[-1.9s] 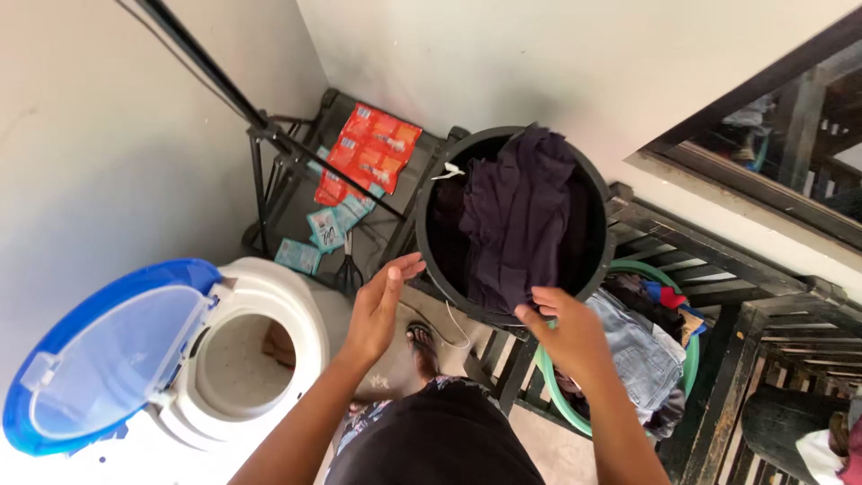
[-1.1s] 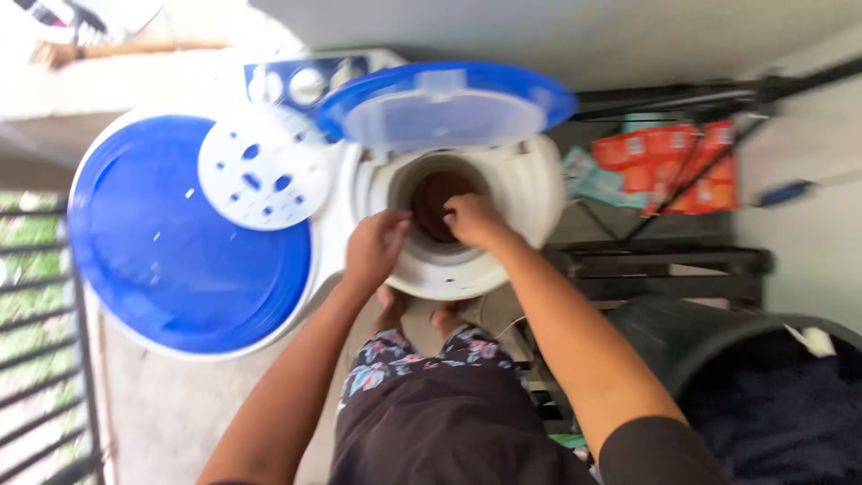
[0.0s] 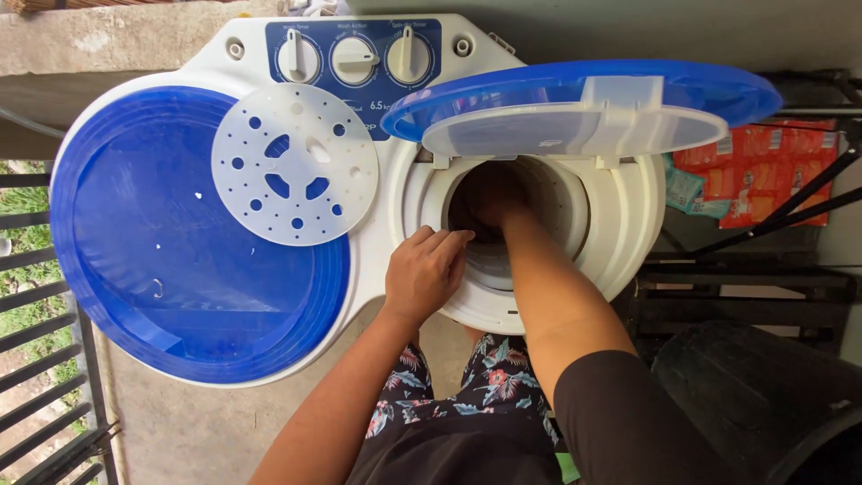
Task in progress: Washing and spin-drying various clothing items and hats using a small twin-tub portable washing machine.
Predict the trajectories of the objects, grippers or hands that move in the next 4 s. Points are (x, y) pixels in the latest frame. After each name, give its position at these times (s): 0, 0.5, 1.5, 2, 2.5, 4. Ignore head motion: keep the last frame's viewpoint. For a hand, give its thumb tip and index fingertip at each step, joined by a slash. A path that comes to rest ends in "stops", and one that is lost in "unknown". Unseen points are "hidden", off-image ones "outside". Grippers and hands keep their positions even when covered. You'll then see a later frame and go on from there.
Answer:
tan bucket hat: (474, 209) (486, 209) (652, 461) outside (683, 477) outside
left hand: (458, 252)/(469, 234) (461, 265)/(473, 245) (624, 361)/(608, 351) (585, 413)/(579, 427) (607, 349)/(608, 312) (529, 419)/(570, 302)
right hand: (469, 226)/(473, 211) (483, 227)/(488, 205) (711, 420)/(669, 379) outside/(818, 455) outside outside/(811, 423)

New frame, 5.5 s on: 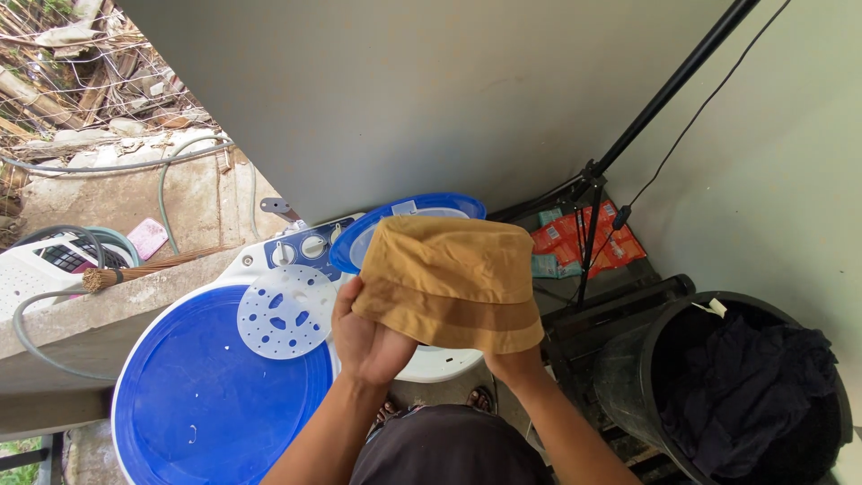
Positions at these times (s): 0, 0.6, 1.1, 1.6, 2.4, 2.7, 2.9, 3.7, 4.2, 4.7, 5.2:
tan bucket hat: (448, 280) (602, 327) (718, 386) (706, 373) (714, 361) stops
olive green underwear: hidden (420, 299) (420, 299) (420, 299) (420, 299) (420, 299) (420, 299) (423, 306) (403, 276) (424, 283) (432, 268)
left hand: (358, 282)/(397, 250) (508, 290)/(539, 289) (617, 325)/(610, 311) (587, 330)/(587, 329) (499, 292)/(503, 290) (406, 284)/(407, 286) (390, 289)/(389, 287) (378, 287)/(379, 275) (381, 286)/(383, 277) (392, 275)/(397, 269) (325, 220)/(333, 226)
right hand: (477, 314)/(486, 283) (703, 395)/(688, 362) (750, 446)/(796, 447) (641, 348)/(674, 333) (548, 309)/(565, 283) (450, 309)/(447, 289) (430, 313)/(429, 299) (402, 326)/(406, 323) (416, 281)/(418, 279) (459, 280)/(451, 266) (541, 264)/(526, 257)

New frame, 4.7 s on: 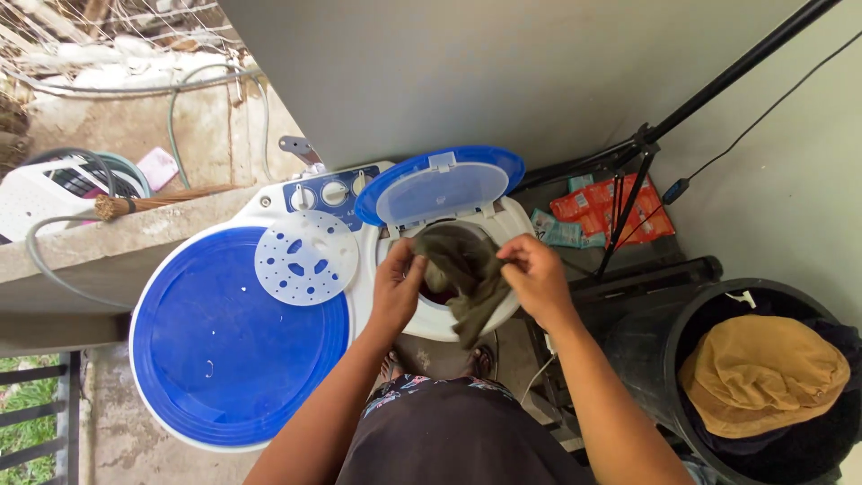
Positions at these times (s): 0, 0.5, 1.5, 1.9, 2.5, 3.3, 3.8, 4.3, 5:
olive green underwear: (465, 273) (482, 263) (490, 278) (489, 281) (492, 297) (505, 286) (512, 295) (481, 299) (516, 297)
left hand: (429, 260)/(434, 253) (374, 207)/(381, 212) (437, 256)/(444, 236) (441, 233)/(454, 233) (471, 259)/(476, 240) (479, 302)/(477, 273) (492, 302)/(492, 289) (485, 260)/(499, 272) (487, 297)/(483, 287)
right hand: (502, 272)/(495, 256) (593, 261)/(576, 251) (541, 267)/(530, 261) (536, 280)/(545, 276) (515, 313)/(551, 260) (547, 260)/(528, 260) (538, 269)/(550, 251) (498, 303)/(501, 282) (529, 272)/(523, 245)

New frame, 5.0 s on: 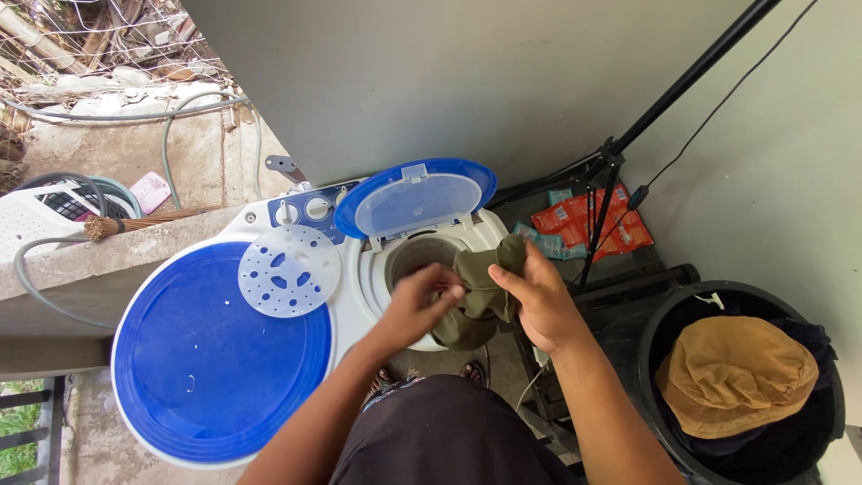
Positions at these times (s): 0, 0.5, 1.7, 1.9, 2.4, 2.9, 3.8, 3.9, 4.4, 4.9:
olive green underwear: (482, 290) (482, 276) (437, 272) (436, 280) (416, 270) (446, 285) (435, 271) (437, 272) (471, 268) (447, 322)
left hand: (461, 295)/(457, 286) (435, 335)/(420, 328) (472, 322)/(467, 294) (448, 296)/(446, 261) (431, 271)/(422, 265) (399, 279)/(404, 287) (367, 258)/(357, 253) (366, 257)/(358, 252) (226, 239)/(294, 206) (376, 298)/(383, 292)
right hand: (495, 267)/(491, 243) (510, 245)/(538, 219) (442, 306)/(438, 282) (449, 295)/(433, 288) (469, 302)/(475, 265) (490, 266)/(497, 257) (513, 258)/(514, 251) (520, 252)/(522, 245) (632, 248)/(611, 206) (555, 286)/(520, 292)

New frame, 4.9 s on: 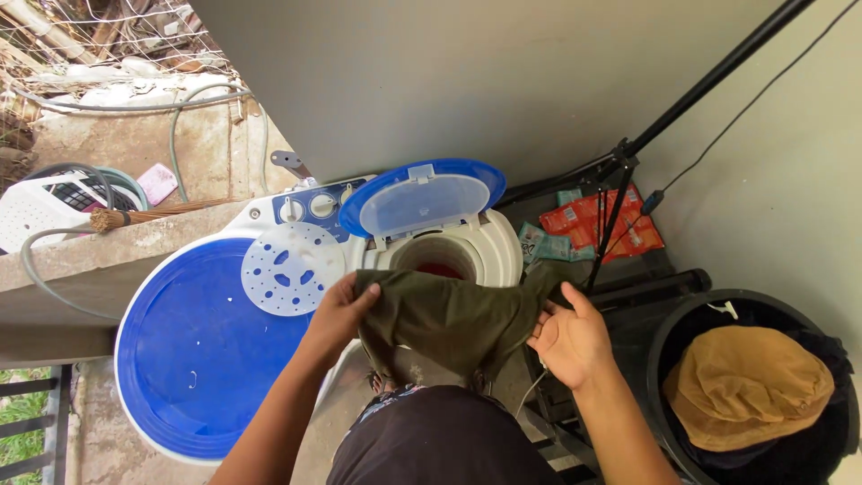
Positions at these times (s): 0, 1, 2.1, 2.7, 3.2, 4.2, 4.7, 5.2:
olive green underwear: (455, 321) (560, 325) (794, 462) (770, 436) stops
red garment: (438, 271) (438, 271) (438, 271) (438, 271) (438, 271) (421, 291) (421, 291) (408, 255)
left hand: (383, 294)/(390, 287) (535, 289)/(519, 284) (656, 374)/(652, 377) (467, 290)/(471, 291) (390, 274)/(387, 272) (372, 273)/(373, 260) (373, 271)/(373, 260) (380, 270)/(379, 259)
right hand: (565, 285)/(529, 290) (597, 315)/(576, 307) (699, 398)/(757, 405) (514, 316)/(528, 290) (411, 287)/(414, 280) (418, 306)/(422, 298) (400, 289)/(406, 282) (418, 285)/(430, 272)

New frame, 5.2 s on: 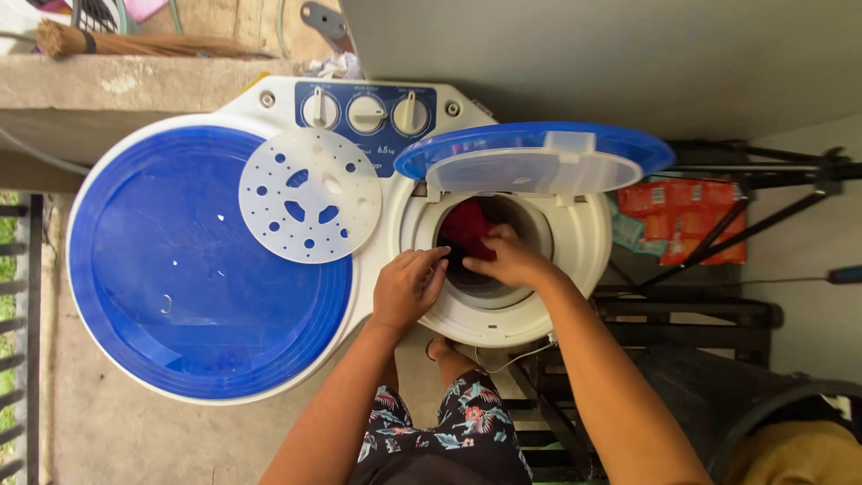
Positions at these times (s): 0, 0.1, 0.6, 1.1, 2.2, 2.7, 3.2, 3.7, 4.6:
red garment: (467, 229) (483, 236) (553, 318) (518, 370) (607, 426) (583, 439) (598, 416) (552, 379) (554, 336)
left hand: (445, 264)/(447, 251) (451, 267)/(447, 239) (513, 292)/(503, 280) (540, 337)/(521, 311) (609, 335)/(629, 336) (617, 367)/(615, 348) (635, 408)/(611, 370) (434, 261)/(455, 237) (483, 360)/(488, 293)
right hand: (468, 265)/(480, 246) (484, 285)/(502, 250) (583, 366)/(616, 290) (576, 353)/(565, 341) (698, 346)/(695, 339) (617, 386)/(604, 366) (601, 374)/(593, 344) (633, 361)/(657, 344) (662, 292)/(622, 273)

